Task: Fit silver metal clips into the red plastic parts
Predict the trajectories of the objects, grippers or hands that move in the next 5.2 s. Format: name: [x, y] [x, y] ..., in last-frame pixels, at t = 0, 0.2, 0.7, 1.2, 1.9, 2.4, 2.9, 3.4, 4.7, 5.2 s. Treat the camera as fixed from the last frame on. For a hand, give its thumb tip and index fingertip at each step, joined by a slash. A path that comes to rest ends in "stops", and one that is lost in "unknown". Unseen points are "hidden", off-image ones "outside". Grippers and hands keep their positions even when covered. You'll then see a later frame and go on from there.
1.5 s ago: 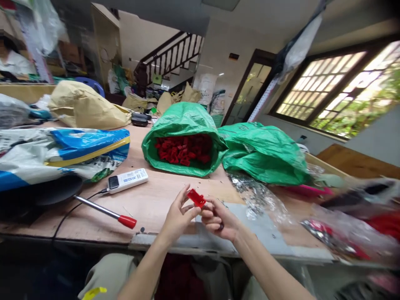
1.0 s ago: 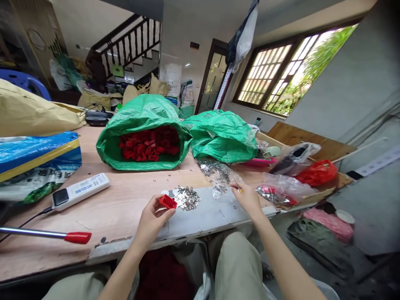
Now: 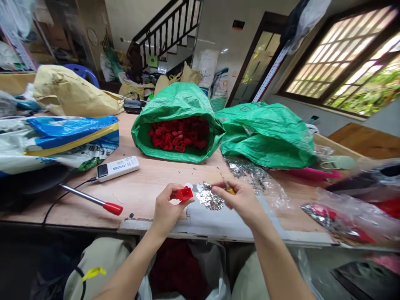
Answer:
red plastic part: [184, 194] [185, 196] [188, 200] [189, 203] [188, 205] [192, 206] [192, 205] stops
small yellow-handled screwdriver: [229, 188] [204, 190] [206, 198] [206, 199] [206, 203] [221, 191] [205, 190] [204, 189] [204, 199] [207, 198]
left hand: [193, 198]/[185, 191] [192, 199]/[186, 194] [195, 203]/[191, 196] [194, 204]/[192, 197] [195, 211]/[190, 200] [199, 212]/[193, 204] [197, 212]/[194, 197] [193, 205]/[191, 198] [194, 206]/[194, 198] [197, 207]/[195, 199]
right hand: [212, 188]/[212, 188] [192, 189]/[190, 190] [192, 197]/[192, 194] [194, 196]/[197, 205] [194, 202]/[196, 210] [209, 186]/[207, 187] [202, 189]/[202, 194] [203, 187]/[202, 193] [196, 197]/[196, 204] [195, 198]/[197, 204]

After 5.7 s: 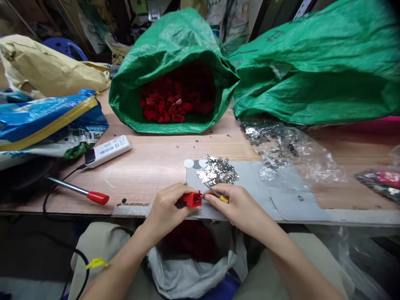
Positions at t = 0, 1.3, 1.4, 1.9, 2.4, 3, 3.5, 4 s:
small yellow-handled screwdriver: [220, 197] [214, 194] [214, 193] [211, 195] [212, 195] [223, 201] stops
right hand: [207, 193]/[210, 204] [205, 194]/[207, 202] [206, 194]/[207, 201] [206, 195]/[211, 204] [204, 195]/[211, 203] [214, 203]/[203, 202] stops

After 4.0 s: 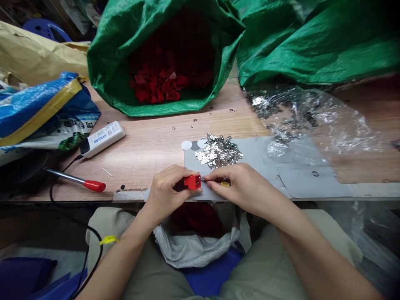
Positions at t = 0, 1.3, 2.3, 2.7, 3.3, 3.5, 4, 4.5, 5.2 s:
red plastic part: [193, 182] [193, 181] [193, 179] [170, 162] [190, 178] [191, 178] [191, 179] [191, 177] [171, 167]
small yellow-handled screwdriver: [222, 182] [221, 182] [217, 179] [194, 168] [207, 181] [213, 180] [215, 181] [215, 182] [191, 170]
left hand: [201, 189]/[199, 176] [200, 188]/[199, 176] [201, 185]/[199, 175] [175, 162]/[169, 157] [197, 185]/[195, 178] [197, 185]/[196, 177] [196, 186]/[197, 177] [196, 184]/[197, 178] [169, 155]/[175, 168]
right hand: [213, 182]/[202, 183] [210, 180]/[204, 185] [206, 181]/[202, 185] [196, 169]/[189, 158] [203, 180]/[206, 185] [206, 179]/[205, 183] [207, 180]/[205, 185] [207, 181]/[206, 187] [190, 175]/[175, 163]

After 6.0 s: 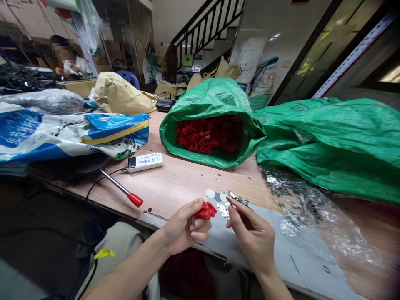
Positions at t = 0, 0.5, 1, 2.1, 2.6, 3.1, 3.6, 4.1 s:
red plastic part: [206, 211] [192, 200] [213, 261] [211, 219] stops
clear plastic bag of metal clips: [306, 208] [306, 208] [306, 208] [306, 208] [301, 203] [303, 199] [293, 199] [296, 200]
left hand: [203, 197]/[201, 212] [192, 188]/[194, 202] [219, 286]/[210, 266] [215, 227]/[218, 215] stops
right hand: [229, 208]/[225, 197] [204, 209]/[197, 198] [207, 156]/[210, 156] [328, 234]/[316, 227] [290, 213]/[294, 215] [273, 181]/[277, 178] [290, 201]/[294, 202] [290, 208]/[305, 209]

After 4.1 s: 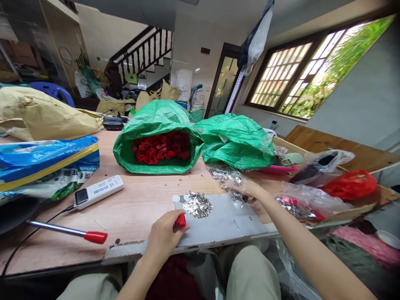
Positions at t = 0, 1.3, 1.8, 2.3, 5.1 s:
right hand: [227, 187]/[234, 185] [211, 174]/[213, 174] unknown

